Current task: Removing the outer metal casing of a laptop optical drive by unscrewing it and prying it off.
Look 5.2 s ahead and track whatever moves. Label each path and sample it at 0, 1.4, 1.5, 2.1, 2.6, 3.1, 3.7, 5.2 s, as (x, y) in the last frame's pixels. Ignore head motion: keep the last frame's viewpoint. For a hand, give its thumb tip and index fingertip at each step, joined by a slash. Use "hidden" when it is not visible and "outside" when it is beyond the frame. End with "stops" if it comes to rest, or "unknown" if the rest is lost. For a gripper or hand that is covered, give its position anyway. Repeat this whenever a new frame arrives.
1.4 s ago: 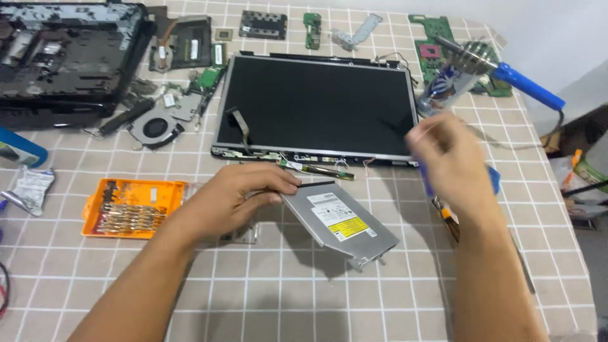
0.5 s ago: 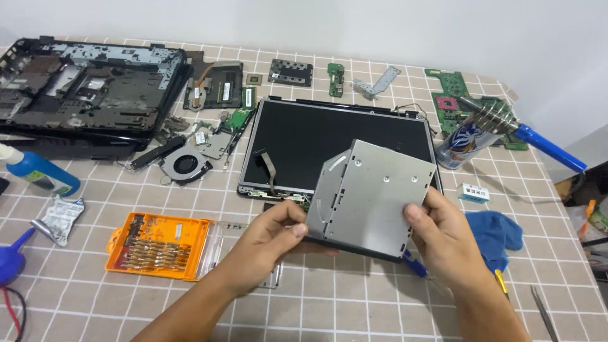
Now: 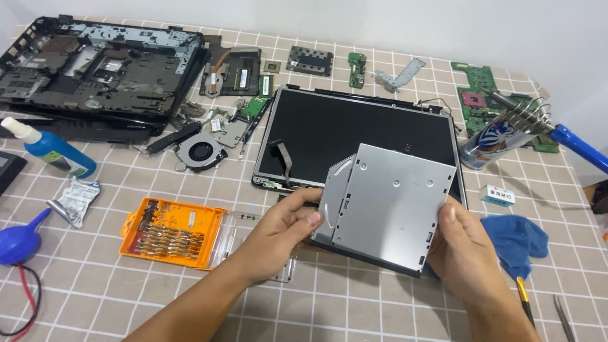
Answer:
silver laptop optical drive: (387, 208) (332, 229) (333, 230) (336, 244) (372, 249) (381, 268) (372, 262) (377, 265)
left hand: (318, 217)/(332, 198) (287, 241)/(335, 213) (273, 230)/(333, 207) (278, 221)/(344, 223) (343, 304)/(368, 255) (367, 336)/(369, 234) (363, 289)/(340, 211) (363, 300)/(340, 218)
right hand: (444, 206)/(409, 193) (348, 290)/(382, 194) (351, 300)/(387, 186) (352, 295)/(380, 216) (365, 306)/(414, 207) (415, 321)/(374, 196) (387, 283)/(368, 192) (396, 308)/(384, 198)

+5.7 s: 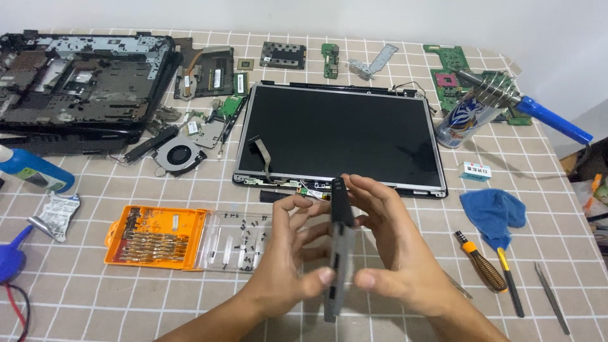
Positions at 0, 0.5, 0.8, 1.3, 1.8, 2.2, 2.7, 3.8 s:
silver laptop optical drive: (339, 247) (311, 229) (318, 236) (341, 245) (318, 216) (315, 211) (280, 215) (344, 240)
left hand: (333, 267)/(314, 211) (261, 212)/(319, 210) (317, 240)/(311, 189) (333, 274)/(306, 200) (334, 255)/(264, 187) (331, 254)/(269, 177) (280, 222)/(255, 176) (328, 264)/(316, 205)
right hand: (364, 278)/(351, 180) (338, 245)/(358, 176) (354, 284)/(346, 175) (331, 297)/(336, 186) (351, 248)/(354, 223) (363, 229)/(345, 216) (320, 268)/(310, 222) (380, 246)/(375, 224)

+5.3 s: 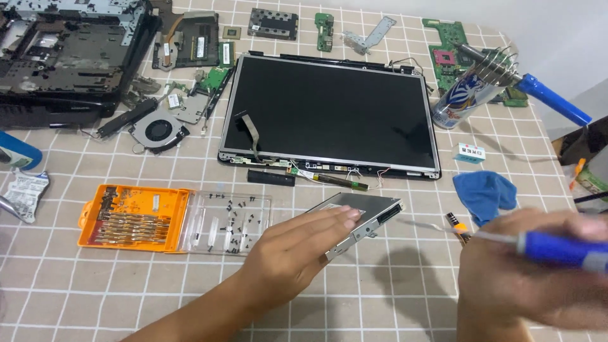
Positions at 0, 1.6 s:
blue-handled screwdriver: (541, 246) (469, 297)
left hand: (342, 241)/(354, 224) (325, 244)/(353, 229)
right hand: (591, 234)/(588, 227) (496, 325)/(527, 276)

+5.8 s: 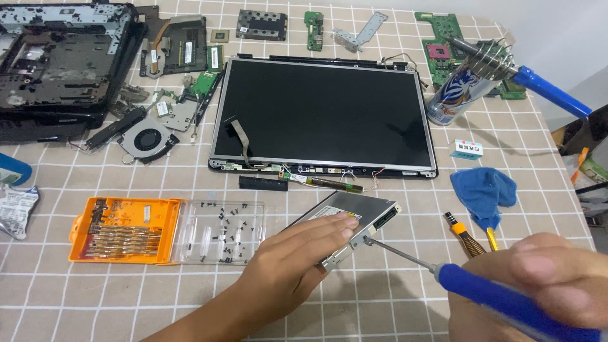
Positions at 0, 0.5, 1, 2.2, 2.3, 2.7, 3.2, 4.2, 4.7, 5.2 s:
silver laptop optical drive: (353, 219) (353, 217) (353, 218) (352, 217) (352, 217) (347, 240) (344, 241) (343, 252) stops
blue-handled screwdriver: (475, 288) (469, 293) (483, 271) (495, 263) (495, 260) (502, 221) (497, 189) (443, 188) (443, 188) (451, 189)
left hand: (318, 255)/(350, 234) (316, 254)/(348, 232) (317, 253)/(348, 230) (335, 252)/(354, 242) (340, 253)/(357, 245) (362, 299)/(381, 297) (350, 311)/(374, 305) (318, 231)/(317, 220) (252, 221)/(254, 219) (252, 190)/(260, 182)
right hand: (484, 319)/(556, 278) (527, 327)/(546, 301) (568, 307)/(540, 241) (569, 262)/(508, 254) (588, 248)/(509, 258) (575, 236)/(591, 202) (541, 190)/outside (488, 180)/(484, 157) (490, 178)/(473, 148) (503, 186)/(480, 155)

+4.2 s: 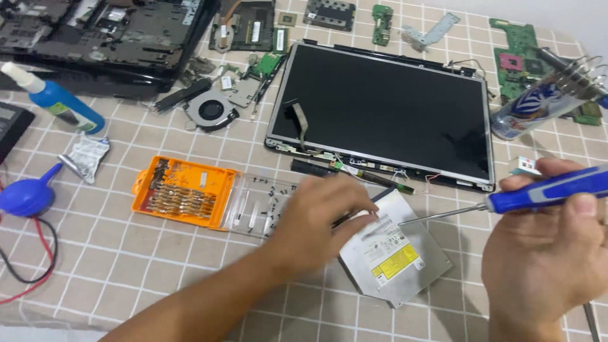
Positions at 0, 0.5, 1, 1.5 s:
blue-handled screwdriver: (518, 199) (511, 200) (519, 203) (549, 197)
left hand: (373, 222)/(375, 211) (303, 202)/(305, 201) (313, 172)/(322, 165) (378, 302)/(413, 262)
right hand: (578, 197)/(573, 174) (573, 196)/(554, 164) (586, 208)/(559, 172) outside

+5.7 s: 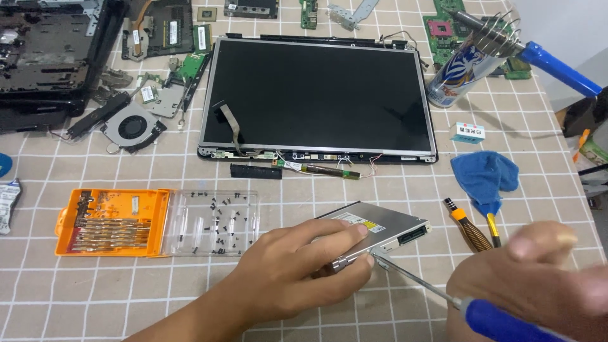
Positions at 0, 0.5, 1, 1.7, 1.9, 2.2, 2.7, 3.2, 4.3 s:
silver laptop optical drive: (371, 233) (367, 231) (369, 232) (369, 232) (369, 232) (367, 231) (364, 242) (354, 239) (335, 238)
blue-handled screwdriver: (489, 318) (492, 303) (497, 309) (505, 281) (507, 274) (507, 271) (510, 259) (409, 180) (319, 178)
left hand: (354, 259)/(364, 267) (348, 265)/(363, 264) (352, 267)/(366, 264) (349, 259)/(362, 261) (348, 257)/(361, 260) (347, 259)/(359, 258) (354, 309)/(386, 290) (336, 301)/(372, 299) (343, 275)/(354, 293)
right hand: (542, 302)/(590, 288) (572, 299)/(561, 299) (526, 311)/(552, 309) (546, 268)/(575, 248) (567, 287)/(558, 243) (558, 254)/(561, 238) (549, 258)/(561, 222) (434, 180)/(514, 161) (335, 182)/(369, 160)

